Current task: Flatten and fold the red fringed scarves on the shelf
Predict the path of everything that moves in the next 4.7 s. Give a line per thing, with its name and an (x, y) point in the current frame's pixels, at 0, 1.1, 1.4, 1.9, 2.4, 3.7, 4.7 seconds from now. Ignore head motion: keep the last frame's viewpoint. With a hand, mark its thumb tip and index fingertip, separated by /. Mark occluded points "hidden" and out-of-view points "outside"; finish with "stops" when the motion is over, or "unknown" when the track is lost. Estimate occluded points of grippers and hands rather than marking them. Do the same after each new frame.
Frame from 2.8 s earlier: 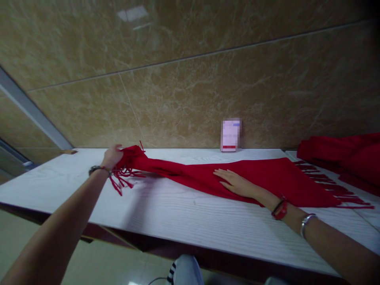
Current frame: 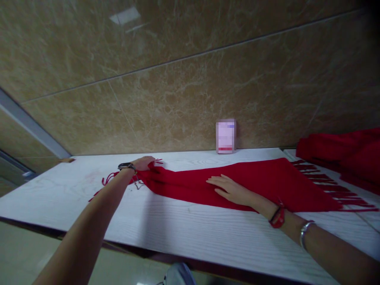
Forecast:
red fringed scarf: (201, 184) (201, 184) (201, 183) (200, 184) (202, 185) (194, 182) (193, 187)
left hand: (149, 168)/(154, 166) (149, 179)/(152, 176) (132, 181)/(129, 180) (135, 164)/(132, 163) (150, 167)/(148, 158) (118, 193)/(117, 190) (112, 195)/(107, 189)
right hand: (215, 190)/(204, 183) (215, 190)/(205, 181) (217, 187)/(205, 180) (215, 192)/(205, 180) (217, 188)/(205, 180) (198, 203)/(189, 197) (171, 153)/(169, 151)

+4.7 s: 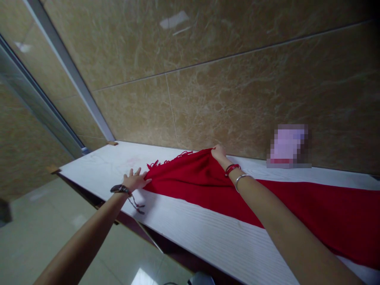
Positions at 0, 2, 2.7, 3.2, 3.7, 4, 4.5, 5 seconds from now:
red fringed scarf: (233, 194) hidden hidden (238, 195) (237, 192) (237, 190) (242, 190) (246, 186)
right hand: (212, 151)/(208, 150) (242, 202)/(231, 192) (265, 215)/(250, 199) (262, 195)/(251, 185) (249, 174)/(248, 175) (251, 170)/(248, 171) (269, 218)/(252, 207) (276, 208)/(265, 193)

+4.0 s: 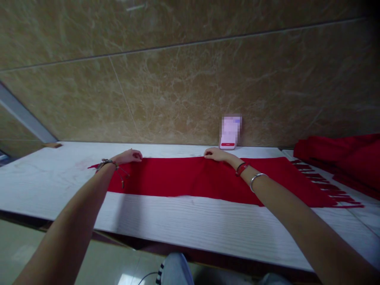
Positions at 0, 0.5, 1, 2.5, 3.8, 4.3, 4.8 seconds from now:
red fringed scarf: (196, 176) (195, 175) (198, 171) (198, 170) (187, 173) (185, 173) (186, 182)
left hand: (141, 158)/(141, 159) (163, 190)/(177, 184) (184, 182)/(192, 176) (190, 176)/(193, 176) (166, 189)/(171, 187) (158, 193)/(165, 190) (174, 204)/(179, 192)
right hand: (206, 157)/(204, 158) (214, 193)/(202, 187) (219, 184)/(211, 174) (224, 185)/(219, 177) (187, 190)/(185, 188) (184, 194)/(180, 195) (180, 172)/(174, 165)

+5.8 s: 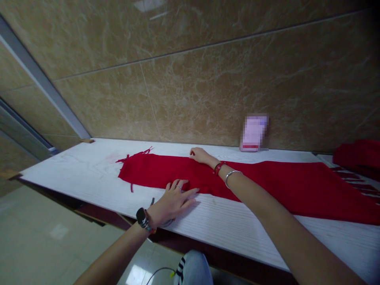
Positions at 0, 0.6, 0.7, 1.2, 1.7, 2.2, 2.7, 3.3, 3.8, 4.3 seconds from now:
red fringed scarf: (205, 177) (213, 174) (213, 174) (212, 167) (217, 175) (216, 171) (219, 166) (217, 168) (220, 173) (218, 173)
left hand: (195, 200)/(199, 189) (210, 200)/(211, 186) (210, 198)/(211, 187) unknown
right hand: (191, 157)/(190, 155) (209, 156)/(209, 157) (210, 155)/(209, 155) (223, 160)/(223, 160) (230, 161)/(225, 154) (241, 168)/(234, 162) (269, 201)/(261, 186) (277, 194)/(271, 192) (276, 196)/(267, 195) (244, 172)/(235, 162)

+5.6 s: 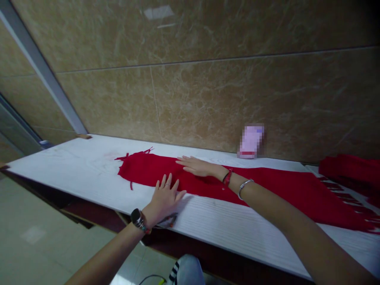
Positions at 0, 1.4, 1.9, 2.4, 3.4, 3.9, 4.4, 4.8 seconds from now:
red fringed scarf: (205, 182) (198, 185) (199, 178) (192, 174) (206, 177) stops
left hand: (186, 194)/(182, 180) (126, 170)/(126, 170) (122, 155)/(122, 149) (135, 188)/(142, 181) (147, 176)/(153, 174) (146, 174)/(147, 174) (137, 180)/(144, 180) (132, 177)/(144, 175)
right hand: (185, 170)/(177, 164) (164, 163)/(165, 158) (166, 157)/(164, 153) (157, 179)/(151, 177) (173, 182)/(169, 173) (176, 181)/(172, 179) (180, 183)/(176, 183) (176, 188)/(173, 193)

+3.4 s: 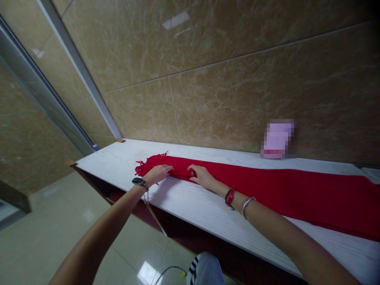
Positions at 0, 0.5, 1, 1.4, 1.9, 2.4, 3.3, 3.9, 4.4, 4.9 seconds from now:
left hand: (168, 173)/(173, 171) (167, 171)/(168, 171) (160, 176)/(166, 176) (156, 173)/(165, 172) (178, 177)/(185, 175) (190, 169)/(194, 160) (191, 181)/(195, 174) (187, 180)/(190, 179) (179, 175)/(182, 175) (169, 171)/(172, 170)
right hand: (190, 179)/(186, 171) (193, 179)/(189, 176) (196, 180)/(193, 180) (193, 184)/(190, 189) (200, 193)/(188, 190) (204, 195)/(188, 194) (206, 189)/(202, 179) (208, 185)/(201, 180) (198, 180)/(196, 178) (187, 175)/(189, 178)

